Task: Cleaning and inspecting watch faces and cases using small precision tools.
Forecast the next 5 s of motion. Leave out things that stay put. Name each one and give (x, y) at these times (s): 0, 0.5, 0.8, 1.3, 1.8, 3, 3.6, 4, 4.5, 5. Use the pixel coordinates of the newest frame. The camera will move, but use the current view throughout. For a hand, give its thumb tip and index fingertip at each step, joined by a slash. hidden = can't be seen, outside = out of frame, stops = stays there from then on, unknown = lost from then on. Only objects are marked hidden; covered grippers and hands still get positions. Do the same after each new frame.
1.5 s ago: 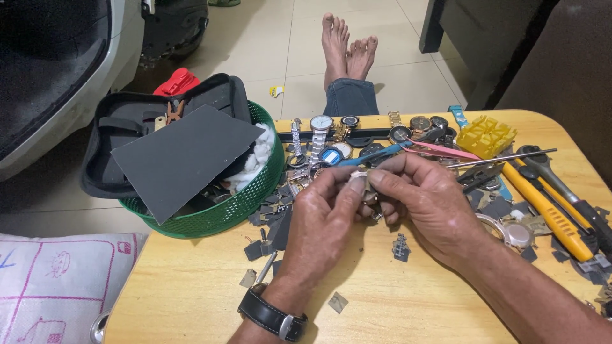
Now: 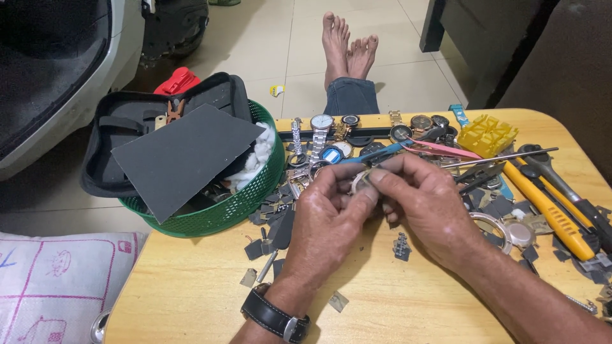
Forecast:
small folded sandpaper piece: (368, 177) (374, 172) (372, 171) (373, 173) (375, 166) (378, 166) (376, 176) (374, 175) (369, 180) (374, 177)
left hand: (372, 196)/(363, 170) (371, 201)/(368, 174) (372, 202)/(368, 172) (374, 203)/(369, 176) (371, 198)/(369, 180) (371, 198)/(369, 183) (363, 192)/(372, 182) (363, 194)/(360, 169) (379, 201)/(369, 175) (358, 188)/(347, 163)
right hand: (379, 181)/(374, 179) (383, 176)/(378, 173) (382, 174)/(377, 173) (381, 178)/(379, 178) (384, 177)/(377, 171) (385, 177)/(382, 160) (386, 180)/(384, 172) (385, 179)/(383, 171) (380, 186)/(377, 174) (385, 182)/(382, 170)

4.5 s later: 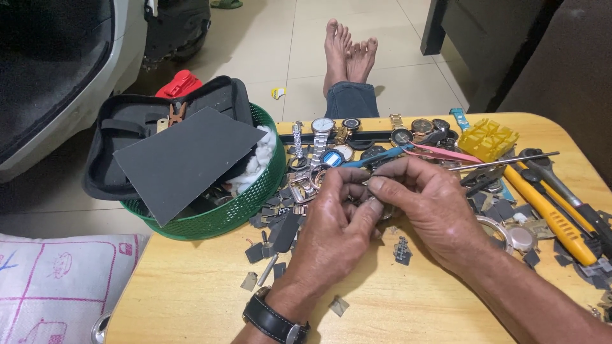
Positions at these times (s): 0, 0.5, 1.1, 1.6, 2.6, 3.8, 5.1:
silver metal-band wristwatch: (369, 195) (366, 194) (371, 200) (369, 197) (366, 189) (365, 190) (357, 182)
small folded sandpaper piece: (368, 183) (374, 180) (368, 181) (371, 179) (374, 169) (374, 177) (368, 184)
left hand: (378, 204)/(369, 178) (358, 191)/(346, 166) (374, 207)/(362, 171) (375, 206)/(359, 170) (372, 198)/(362, 167) (364, 195)/(362, 177) (354, 185)/(352, 164)
right hand: (379, 188)/(376, 177) (385, 185)/(381, 172) (380, 186)/(380, 175) (381, 184)/(380, 176) (386, 177)/(386, 170) (384, 184)/(382, 167) (380, 188)/(376, 167)

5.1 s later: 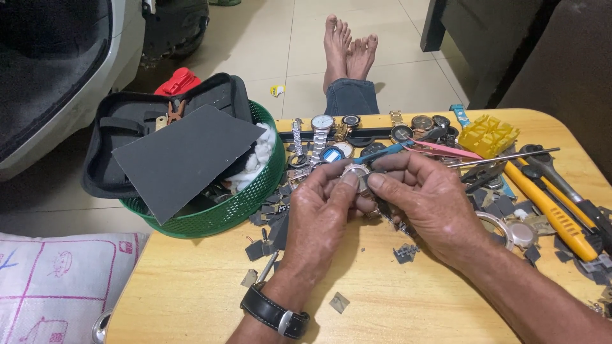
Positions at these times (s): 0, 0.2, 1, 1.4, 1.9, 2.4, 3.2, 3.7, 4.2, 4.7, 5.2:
silver metal-band wristwatch: (357, 179) (359, 180) (361, 185) (357, 182) (353, 181) (352, 180) (360, 188) (356, 190) (354, 186) (353, 182) (365, 188)
left hand: (353, 182)/(352, 161) (358, 183)/(358, 166) (366, 190)/(368, 172) (365, 188)/(362, 173) (355, 182)/(350, 171) (349, 180)/(340, 155) (354, 182)/(357, 176) (352, 181)/(351, 171) (348, 181)/(358, 163) (347, 178)/(352, 164) (360, 185)/(358, 177)
right hand: (380, 185)/(377, 164) (381, 181)/(380, 172) (380, 181)/(379, 174) (377, 184)/(377, 178) (375, 185)/(375, 181) (374, 187)/(374, 182) (377, 185)/(378, 178) (373, 189)/(374, 184) (372, 190)/(374, 184) (368, 195)/(367, 187) (379, 183)/(381, 174)

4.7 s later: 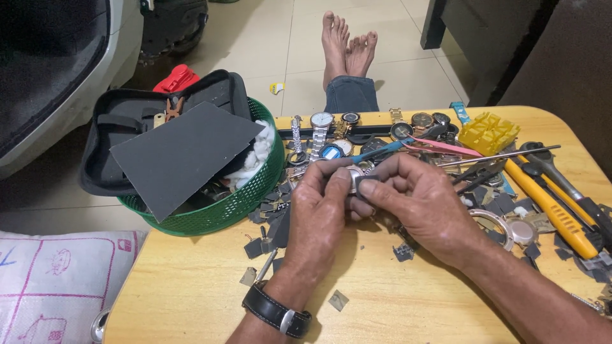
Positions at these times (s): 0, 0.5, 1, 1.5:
silver metal-band wristwatch: (354, 179) (366, 185) (368, 183) (360, 179)
small folded sandpaper piece: (362, 183) (371, 173) (375, 170) (373, 178)
left hand: (347, 175)/(353, 161) (361, 182)/(359, 174) (365, 187)/(364, 178) (358, 183)/(358, 160)
right hand: (368, 192)/(368, 184) (380, 180)/(382, 172) (385, 176)/(386, 169) (382, 183)/(385, 178)

